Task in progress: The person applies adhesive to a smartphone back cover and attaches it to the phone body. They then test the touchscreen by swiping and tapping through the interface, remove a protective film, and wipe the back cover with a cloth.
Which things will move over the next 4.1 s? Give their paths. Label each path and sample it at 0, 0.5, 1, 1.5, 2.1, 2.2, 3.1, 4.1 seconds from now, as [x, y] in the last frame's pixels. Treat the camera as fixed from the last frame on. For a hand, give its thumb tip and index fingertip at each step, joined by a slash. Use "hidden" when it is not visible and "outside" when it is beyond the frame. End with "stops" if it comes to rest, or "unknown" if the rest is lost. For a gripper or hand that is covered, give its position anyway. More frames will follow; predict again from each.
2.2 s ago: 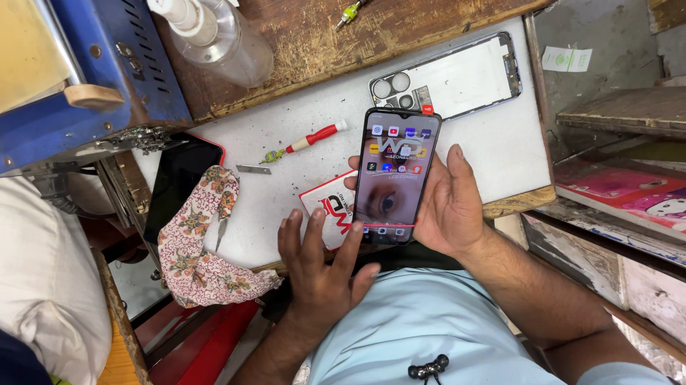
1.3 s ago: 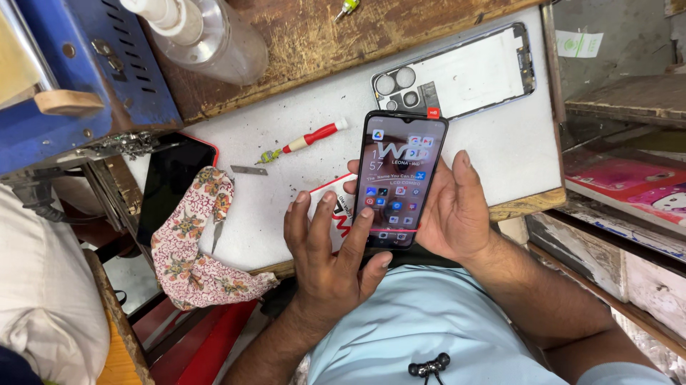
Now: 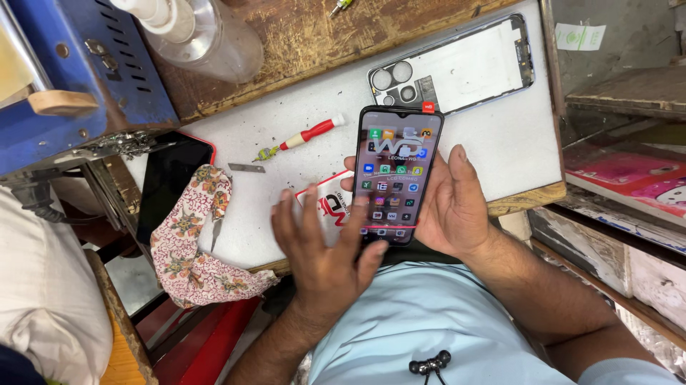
left hand: [385, 246]/[362, 202] [391, 247]/[368, 202] [394, 245]/[366, 197] [395, 245]/[374, 202] [384, 250]/[367, 214] [398, 257]/[388, 222] [401, 264]/[392, 232] [375, 266]/[364, 236]

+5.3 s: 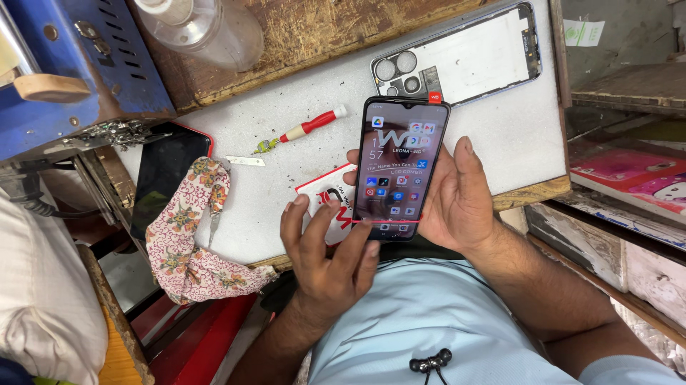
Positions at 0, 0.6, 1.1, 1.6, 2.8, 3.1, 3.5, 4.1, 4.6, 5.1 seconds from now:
left hand: [376, 244]/[364, 225] [380, 237]/[367, 204] [375, 240]/[358, 203] [381, 245]/[376, 217] [377, 222]/[359, 182] [379, 224]/[366, 184] [372, 242]/[355, 232] [396, 212]/[375, 162] [407, 220]/[379, 172] [335, 247]/[321, 252]
right hand: [469, 133]/[380, 127] [464, 133]/[374, 126] [466, 132]/[378, 125] [462, 134]/[380, 126] [453, 138]/[377, 126] [455, 137]/[378, 126] [458, 138]/[381, 125] stops

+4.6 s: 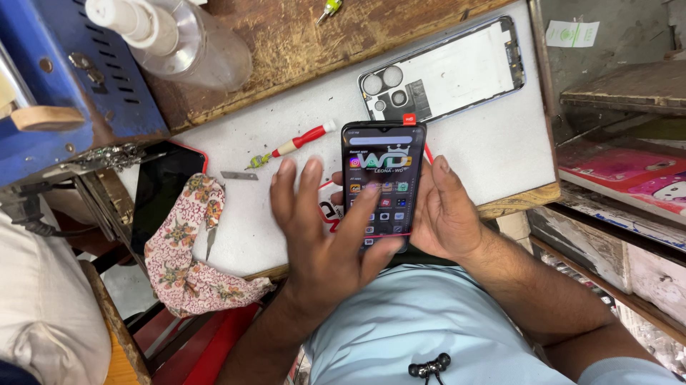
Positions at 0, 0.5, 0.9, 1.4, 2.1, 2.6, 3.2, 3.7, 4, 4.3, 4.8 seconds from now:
left hand: [396, 237]/[368, 191] [328, 264]/[315, 268] [325, 256]/[319, 256] [328, 252]/[323, 249] [326, 255]/[321, 247] [391, 261]/[365, 208] [406, 262]/[383, 214] [421, 259]/[403, 213] [387, 262]/[360, 220] [413, 265]/[394, 220] [403, 268]/[384, 226]

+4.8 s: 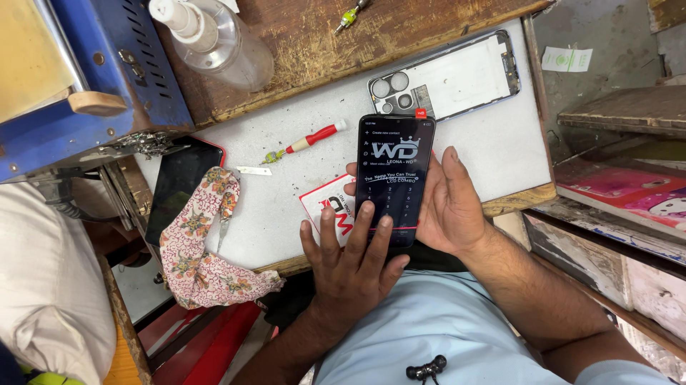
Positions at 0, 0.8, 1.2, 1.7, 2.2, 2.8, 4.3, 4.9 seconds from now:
left hand: [406, 257]/[389, 216] [416, 256]/[395, 209] [430, 260]/[406, 203] [421, 262]/[397, 204] [418, 263]/[399, 217] [392, 279]/[385, 247] [376, 268]/[368, 252] [382, 274]/[377, 250]

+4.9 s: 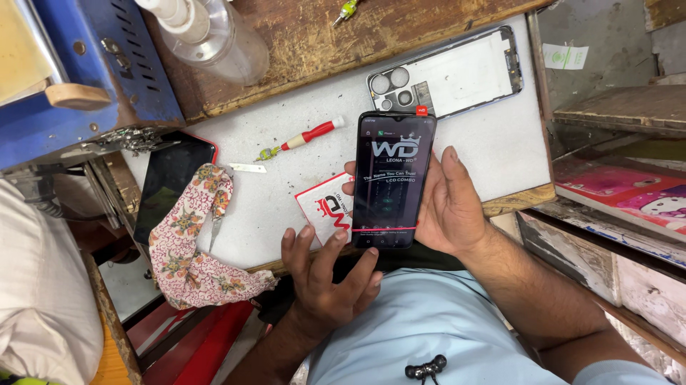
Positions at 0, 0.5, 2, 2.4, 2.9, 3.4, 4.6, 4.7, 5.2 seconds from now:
black smartphone with WD-logo screen film: [391, 180] [391, 180] [389, 183] [389, 184] [393, 183] [393, 183] [379, 198] stops
left hand: [382, 273]/[376, 249] [388, 272]/[380, 244] [405, 236]/[390, 198] [397, 243]/[386, 208] [377, 225]/[364, 187] [395, 253]/[372, 202] [371, 276]/[338, 215] stops
right hand: [453, 146]/[377, 139] [451, 145]/[377, 138] [453, 146]/[387, 137] [452, 144]/[375, 140] [457, 144]/[380, 137] [459, 143]/[380, 135] [393, 237]/[371, 152] [395, 242]/[371, 155] [404, 222]/[389, 169]

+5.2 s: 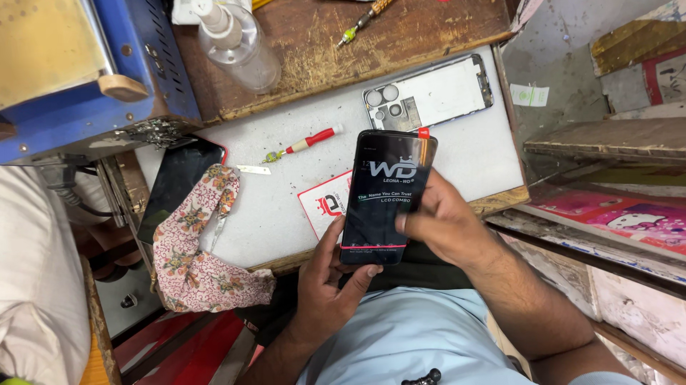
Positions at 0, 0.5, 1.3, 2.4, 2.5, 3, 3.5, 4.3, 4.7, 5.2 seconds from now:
black smartphone with WD-logo screen film: [385, 198] [389, 197] [376, 184] [375, 182] [382, 182] [370, 179] [375, 177] [380, 183] [377, 172] [368, 173]
left hand: [372, 268]/[344, 216] [371, 261]/[344, 217] [364, 254]/[335, 203] [367, 248]/[349, 206] [365, 250]/[349, 208] [363, 247]/[347, 206] [365, 247]/[347, 207] [365, 252]/[351, 212] [331, 215]/[324, 190] [386, 91]/[375, 72]
right hand: [405, 216]/[390, 170] [375, 208]/[397, 149] [401, 206]/[395, 174] [382, 192]/[395, 146] [396, 170]/[392, 152] [401, 205]/[398, 151] [382, 210]/[389, 146] [435, 146]/[393, 161] [400, 213]/[365, 159] [375, 242]/[353, 175]

